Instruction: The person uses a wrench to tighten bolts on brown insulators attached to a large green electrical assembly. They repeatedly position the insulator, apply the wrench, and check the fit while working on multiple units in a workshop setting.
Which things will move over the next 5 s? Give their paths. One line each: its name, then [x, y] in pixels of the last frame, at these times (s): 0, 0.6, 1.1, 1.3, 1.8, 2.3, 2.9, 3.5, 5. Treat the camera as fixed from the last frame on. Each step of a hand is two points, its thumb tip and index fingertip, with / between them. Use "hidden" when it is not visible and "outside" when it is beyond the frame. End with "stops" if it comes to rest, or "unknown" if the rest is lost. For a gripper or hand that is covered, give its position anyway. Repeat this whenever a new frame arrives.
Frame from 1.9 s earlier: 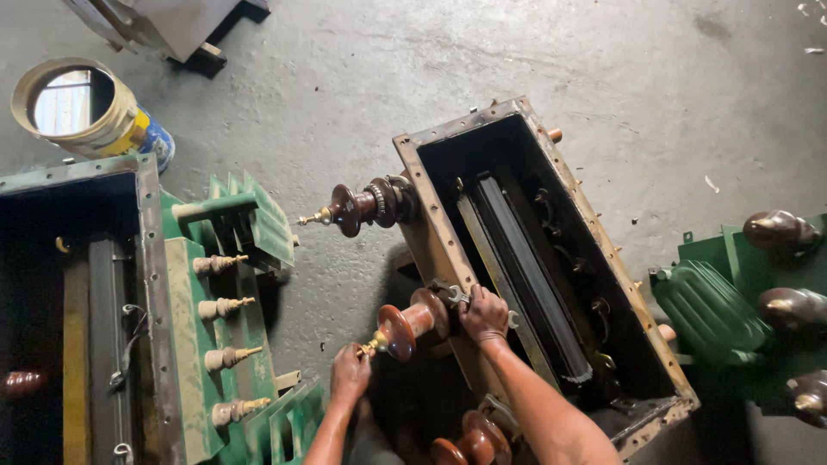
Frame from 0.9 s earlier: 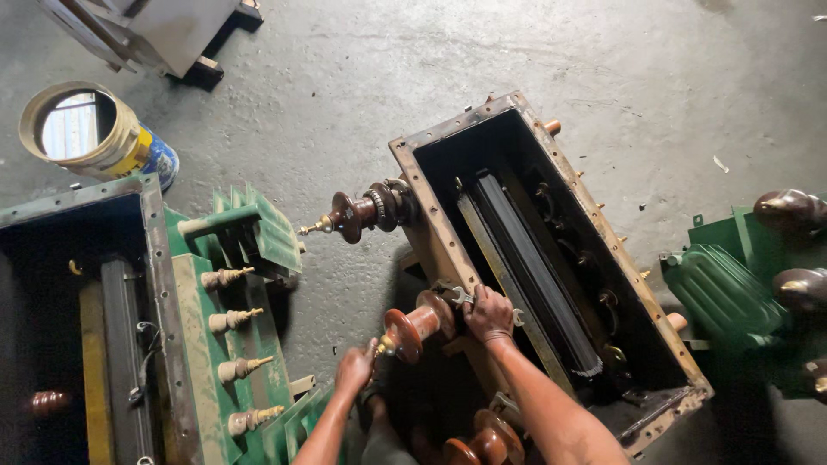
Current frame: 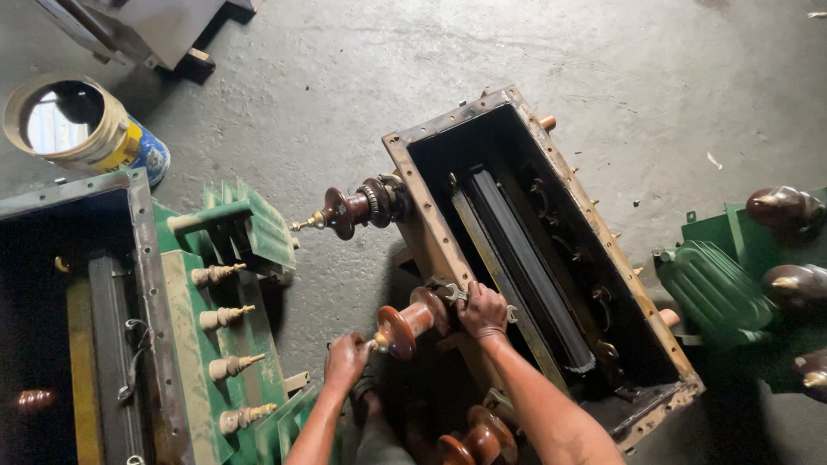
left hand: [372, 344]/[363, 343] [369, 338]/[362, 349] [374, 349]/[359, 354] [372, 343]/[362, 355] [371, 351]/[360, 353] [372, 347]/[358, 353] [369, 349]/[354, 355] [365, 343]/[361, 360] [361, 340]/[364, 346]

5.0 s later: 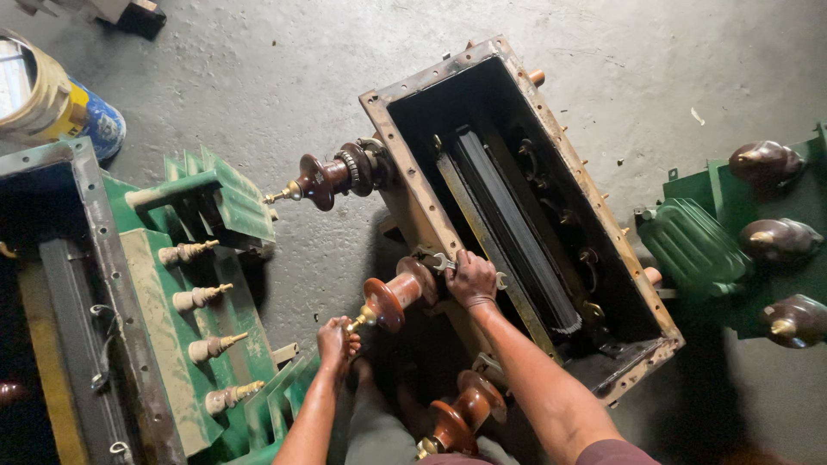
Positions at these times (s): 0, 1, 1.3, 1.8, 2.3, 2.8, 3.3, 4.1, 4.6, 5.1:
left hand: [348, 312]/[352, 317] [346, 310]/[347, 320] [357, 321]/[346, 332] [360, 307]/[361, 330] [354, 312]/[354, 328] [360, 323]/[354, 321] [361, 316]/[357, 317] [366, 320]/[367, 316] [348, 306]/[360, 311] [355, 306]/[363, 311]

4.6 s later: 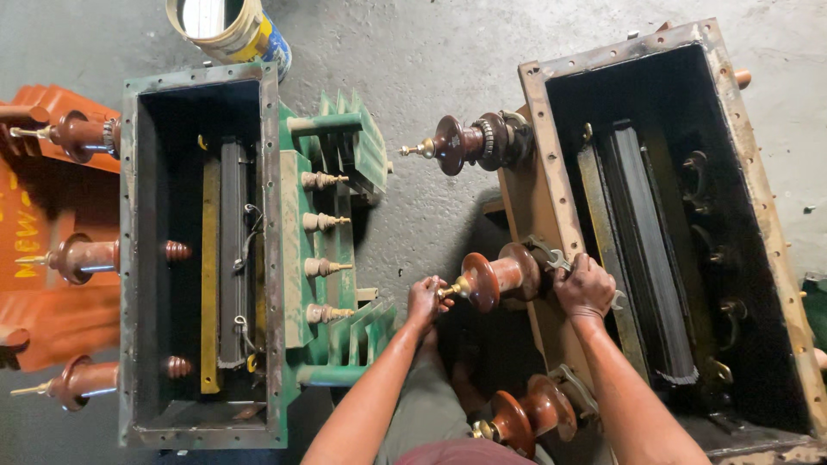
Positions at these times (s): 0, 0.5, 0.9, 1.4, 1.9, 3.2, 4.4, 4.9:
left hand: [438, 272]/[448, 280] [444, 274]/[450, 281] [442, 277]/[449, 284] [450, 283]/[448, 286] [439, 290]/[438, 284] [425, 292]/[426, 276] [435, 309]/[436, 290] [440, 301]/[435, 290]
right hand: [560, 267]/[576, 266] [562, 266]/[577, 265] [560, 267]/[577, 265] [561, 268]/[578, 266] [572, 275]/[586, 266] [576, 280]/[586, 270] stops

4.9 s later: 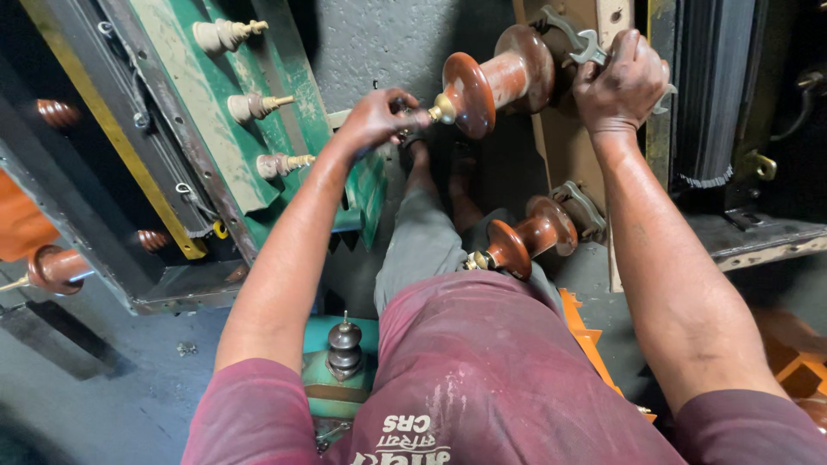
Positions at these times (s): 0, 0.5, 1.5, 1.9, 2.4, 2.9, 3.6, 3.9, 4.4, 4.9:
left hand: [423, 121]/[416, 106] [420, 129]/[414, 109] [400, 116]/[411, 115] [417, 130]/[406, 114] [411, 130]/[420, 125] [416, 131]/[403, 124] [414, 122]/[404, 114] [402, 107]/[405, 106] [408, 101]/[422, 101] [411, 114]/[418, 105]

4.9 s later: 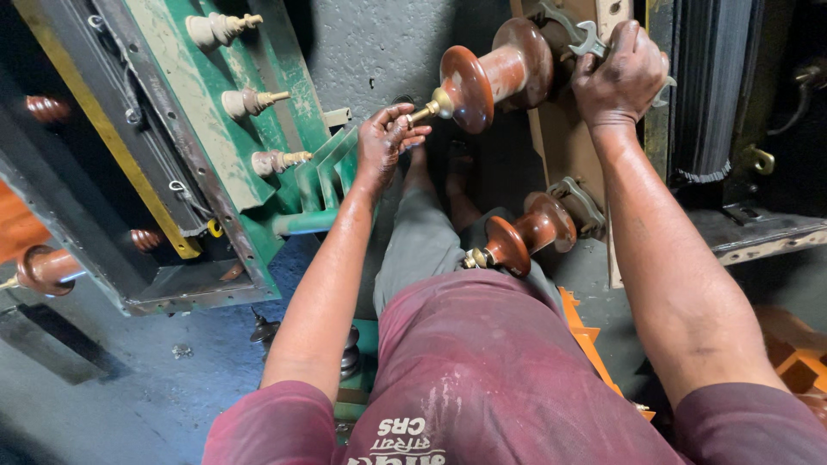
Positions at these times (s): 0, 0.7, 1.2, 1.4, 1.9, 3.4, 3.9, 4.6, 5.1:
left hand: [408, 109]/[415, 101] [398, 89]/[414, 92] [398, 88]/[413, 98] [402, 103]/[412, 100] [422, 108]/[421, 111] [410, 105]/[406, 118] [403, 100]/[405, 110] [400, 96]/[402, 106] [410, 111]/[410, 113]

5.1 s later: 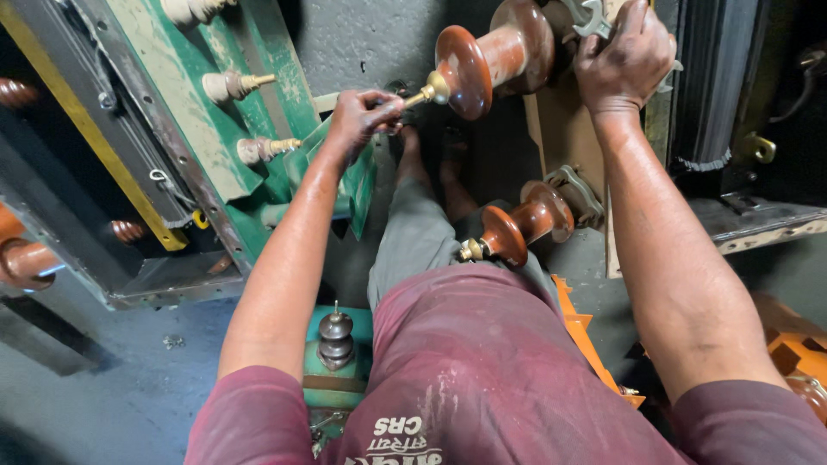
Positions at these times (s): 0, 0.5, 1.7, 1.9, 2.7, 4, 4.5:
left hand: [404, 96]/[404, 98] [411, 105]/[409, 102] [399, 84]/[405, 92] [407, 93]/[404, 99] [391, 80]/[401, 99] [398, 87]/[399, 94] [401, 90]/[394, 98]

